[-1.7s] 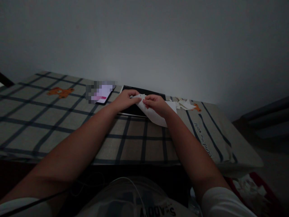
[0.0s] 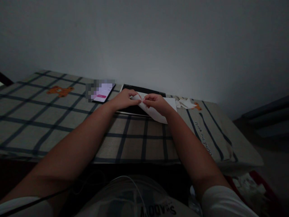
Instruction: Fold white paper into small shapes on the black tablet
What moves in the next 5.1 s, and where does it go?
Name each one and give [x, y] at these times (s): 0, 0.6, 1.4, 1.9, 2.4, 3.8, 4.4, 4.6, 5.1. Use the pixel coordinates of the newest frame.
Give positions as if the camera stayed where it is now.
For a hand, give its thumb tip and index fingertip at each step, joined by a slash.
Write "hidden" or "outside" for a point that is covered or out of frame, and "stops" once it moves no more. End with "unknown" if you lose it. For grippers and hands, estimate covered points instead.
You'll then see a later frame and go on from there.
white paper sheet with a perforated edge: [156, 111] [155, 111] [155, 110] [155, 111] [154, 110] [154, 111] [153, 110] [153, 111] [153, 106]
right hand: [142, 103]/[143, 102] [142, 103]/[143, 103] [142, 104]/[143, 104] [142, 105]/[143, 106] stops

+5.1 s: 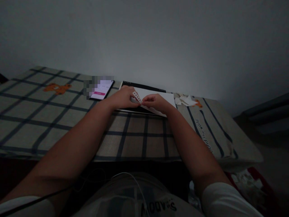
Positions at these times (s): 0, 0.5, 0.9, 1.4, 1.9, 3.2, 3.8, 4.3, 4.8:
white paper sheet with a perforated edge: [154, 103] [153, 101] [152, 102] [152, 102] [152, 102] [151, 100] [149, 98] [147, 96] [147, 95]

